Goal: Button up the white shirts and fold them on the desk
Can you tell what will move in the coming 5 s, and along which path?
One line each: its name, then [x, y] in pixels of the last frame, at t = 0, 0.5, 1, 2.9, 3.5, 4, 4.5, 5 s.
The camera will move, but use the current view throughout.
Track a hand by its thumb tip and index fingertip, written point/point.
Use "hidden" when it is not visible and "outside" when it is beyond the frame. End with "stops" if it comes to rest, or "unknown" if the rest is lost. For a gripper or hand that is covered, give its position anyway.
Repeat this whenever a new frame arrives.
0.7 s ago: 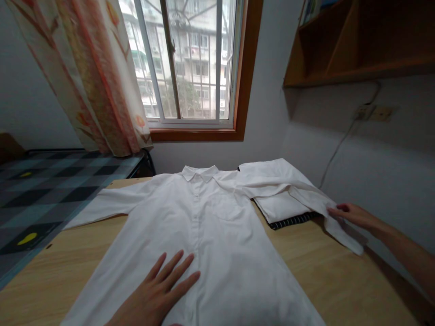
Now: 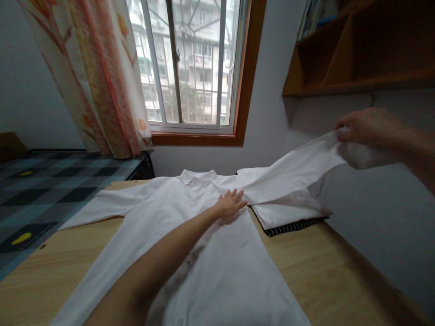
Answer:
white button-up shirt: [211, 244] [218, 237] [195, 228] [198, 232] [196, 228] stops
left hand: [248, 203]/[243, 193] [245, 173]/[256, 185] [215, 204]/[251, 222] unknown
right hand: [334, 136]/[351, 138] [302, 120]/[314, 141] [266, 181]/[257, 171] [254, 185]/[252, 185] [259, 192]/[255, 188] [263, 191]/[259, 185] [250, 179]/[251, 182] [237, 185]/[241, 177]

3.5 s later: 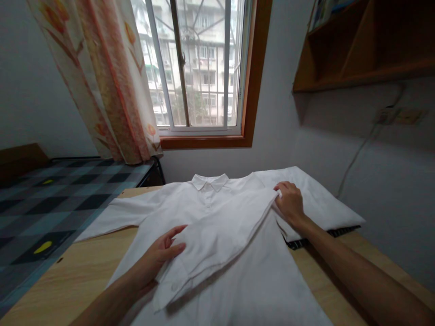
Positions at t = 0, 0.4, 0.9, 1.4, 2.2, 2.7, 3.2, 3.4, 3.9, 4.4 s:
white button-up shirt: [212, 237] [212, 237] [212, 235] [212, 234] [212, 246] [212, 248] [210, 248] [210, 249] [212, 246] [213, 243]
left hand: [193, 245]/[191, 230] [188, 260]/[188, 248] [182, 255]/[181, 246] [197, 287]/[211, 256] outside/[213, 270] [94, 224]/[107, 220] unknown
right hand: [278, 197]/[273, 193] [282, 196]/[276, 189] [265, 182]/[266, 184] [251, 188]/[255, 180] [214, 239]/[223, 215] [208, 250]/[213, 225] [209, 249]/[212, 225] [218, 236]/[219, 214] [238, 220]/[233, 200] [249, 197]/[246, 197]

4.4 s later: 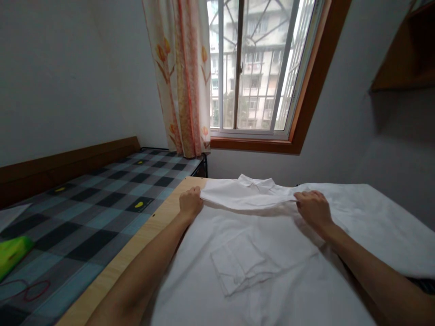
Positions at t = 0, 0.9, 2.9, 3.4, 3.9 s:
left hand: [198, 195]/[198, 194] [211, 196]/[212, 186] [214, 189]/[211, 187] [223, 192]/[218, 185] [214, 184]/[212, 182]
right hand: [301, 202]/[297, 202] [302, 304]/[286, 295] unknown

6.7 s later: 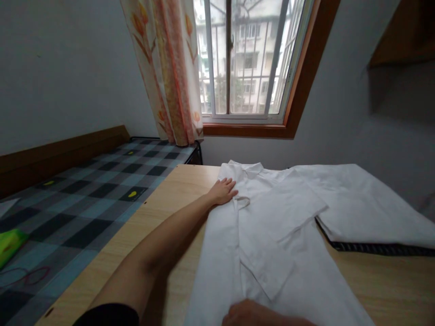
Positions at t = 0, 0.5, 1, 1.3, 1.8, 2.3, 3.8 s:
white button-up shirt: [262, 231] [258, 223] [255, 217] [253, 214] [245, 212] [247, 213] [255, 236]
left hand: [238, 190]/[237, 182] [236, 199]/[238, 187] unknown

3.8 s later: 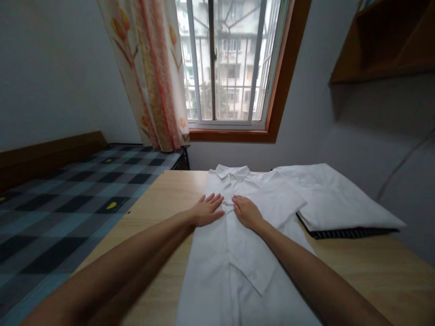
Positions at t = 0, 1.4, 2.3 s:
left hand: [224, 216]/[225, 200] outside outside/[228, 306]
right hand: [235, 205]/[230, 199] [226, 207]/[225, 202] [217, 246]/[209, 237]

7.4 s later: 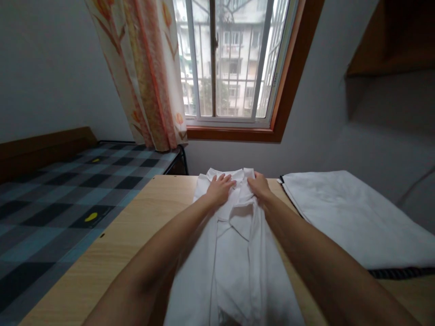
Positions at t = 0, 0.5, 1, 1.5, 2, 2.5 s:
white button-up shirt: [235, 240] [235, 237] [233, 236] [227, 241] [224, 265] [232, 293]
left hand: [228, 190]/[237, 182] [229, 170]/[229, 172] [237, 174]/[237, 176] [239, 193]/[238, 181] [235, 222]/[239, 207] [231, 238]/[237, 227]
right hand: [249, 179]/[246, 177] [237, 185]/[237, 182] [236, 184]/[231, 180] [229, 284]/[224, 240] [235, 297]/[226, 268] outside/[289, 324]

